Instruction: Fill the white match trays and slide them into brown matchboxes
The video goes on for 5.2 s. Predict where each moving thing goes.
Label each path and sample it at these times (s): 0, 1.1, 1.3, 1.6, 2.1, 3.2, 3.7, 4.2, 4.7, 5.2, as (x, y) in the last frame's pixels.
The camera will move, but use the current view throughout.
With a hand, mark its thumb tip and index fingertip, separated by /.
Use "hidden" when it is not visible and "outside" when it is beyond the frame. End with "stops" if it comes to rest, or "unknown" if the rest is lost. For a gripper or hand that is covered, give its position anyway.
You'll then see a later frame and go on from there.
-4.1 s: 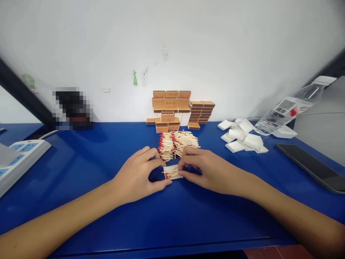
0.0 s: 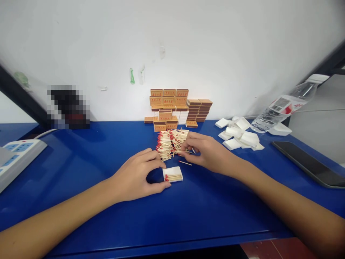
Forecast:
red-tipped match: (179, 151) (170, 175) (170, 176) (170, 176) (170, 175) (172, 175) hidden hidden hidden hidden
red-tipped match: (185, 163) hidden hidden hidden hidden hidden hidden (178, 161) hidden hidden
right hand: (183, 153)/(185, 155) (174, 178)/(174, 180) (174, 179)/(175, 181) (174, 179)/(174, 180) (174, 180)/(174, 181) (176, 175)/(178, 177) (179, 161)/(184, 164) (183, 162)/(187, 165) (184, 154)/(184, 157) (181, 154)/(182, 154)

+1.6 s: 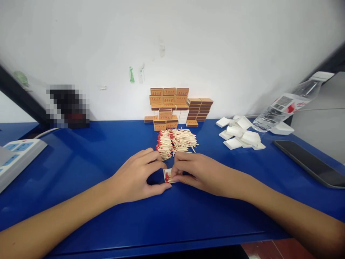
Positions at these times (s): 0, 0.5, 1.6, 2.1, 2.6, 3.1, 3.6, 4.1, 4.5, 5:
red-tipped match: hidden hidden hidden hidden hidden hidden hidden (180, 153) (178, 163) hidden
right hand: (174, 179)/(174, 179) (174, 180)/(174, 181) (176, 175)/(178, 177) (179, 160)/(184, 164) (183, 162)/(187, 165) (184, 154)/(185, 157) (181, 154)/(183, 153) (183, 154)/(184, 156) (185, 165)/(188, 166) (188, 156)/(190, 157)

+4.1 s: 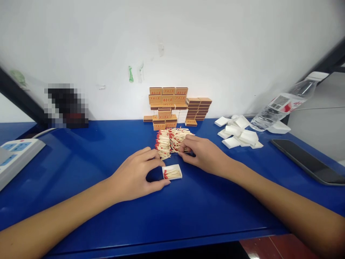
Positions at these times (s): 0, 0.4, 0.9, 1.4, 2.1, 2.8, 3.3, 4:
red-tipped match: (180, 152) (177, 162) hidden hidden hidden hidden hidden hidden
red-tipped match: hidden hidden (184, 153) (183, 158) (172, 170) hidden hidden hidden
right hand: (183, 153)/(183, 155) (184, 164)/(187, 165) (187, 155)/(189, 156) (187, 158)/(191, 162) (178, 168)/(180, 171) (186, 152)/(187, 153) (188, 152)/(191, 153) (185, 154)/(190, 159)

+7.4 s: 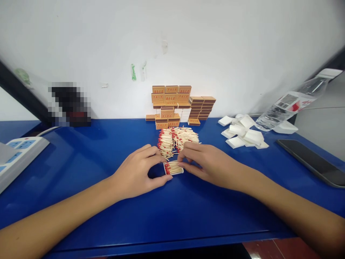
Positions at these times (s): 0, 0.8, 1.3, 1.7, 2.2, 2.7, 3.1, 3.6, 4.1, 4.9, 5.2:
white match tray: (173, 168) (174, 171) (174, 172) (175, 173) (175, 175) (175, 175) (175, 174) stops
left hand: (171, 176)/(167, 165) (172, 179)/(169, 168) (172, 180)/(169, 168) (172, 181)/(171, 169) (173, 184)/(171, 171) (173, 184)/(171, 171) stops
right hand: (181, 164)/(181, 165) (179, 168)/(182, 169) (181, 171)/(182, 173) (181, 171)/(182, 173) (180, 175)/(176, 176) (183, 174)/(178, 176) (187, 177)/(183, 184) (187, 179)/(178, 184) (187, 176)/(186, 183) (186, 175)/(183, 182) (190, 152)/(185, 153)

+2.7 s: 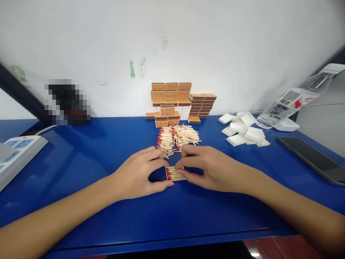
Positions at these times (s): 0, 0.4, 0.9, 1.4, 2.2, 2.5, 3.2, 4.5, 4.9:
right hand: (183, 172)/(178, 174) (188, 176)/(183, 182) (187, 177)/(179, 183) (187, 174)/(187, 182) (186, 173)/(183, 180) (190, 150)/(185, 152) (187, 150)/(189, 153) (185, 151)/(189, 153) (187, 152)/(191, 156)

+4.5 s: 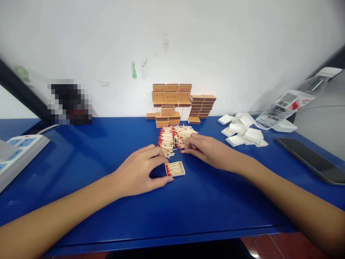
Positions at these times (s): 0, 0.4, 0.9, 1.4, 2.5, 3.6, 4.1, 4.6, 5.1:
red-tipped match: (184, 152) (186, 154) (174, 166) hidden hidden hidden hidden hidden hidden
right hand: (185, 151)/(189, 153) (187, 152)/(191, 155) (181, 164)/(181, 165) (185, 155)/(186, 157) (184, 162)/(187, 164) (179, 165)/(182, 166) (179, 164)/(180, 166) stops

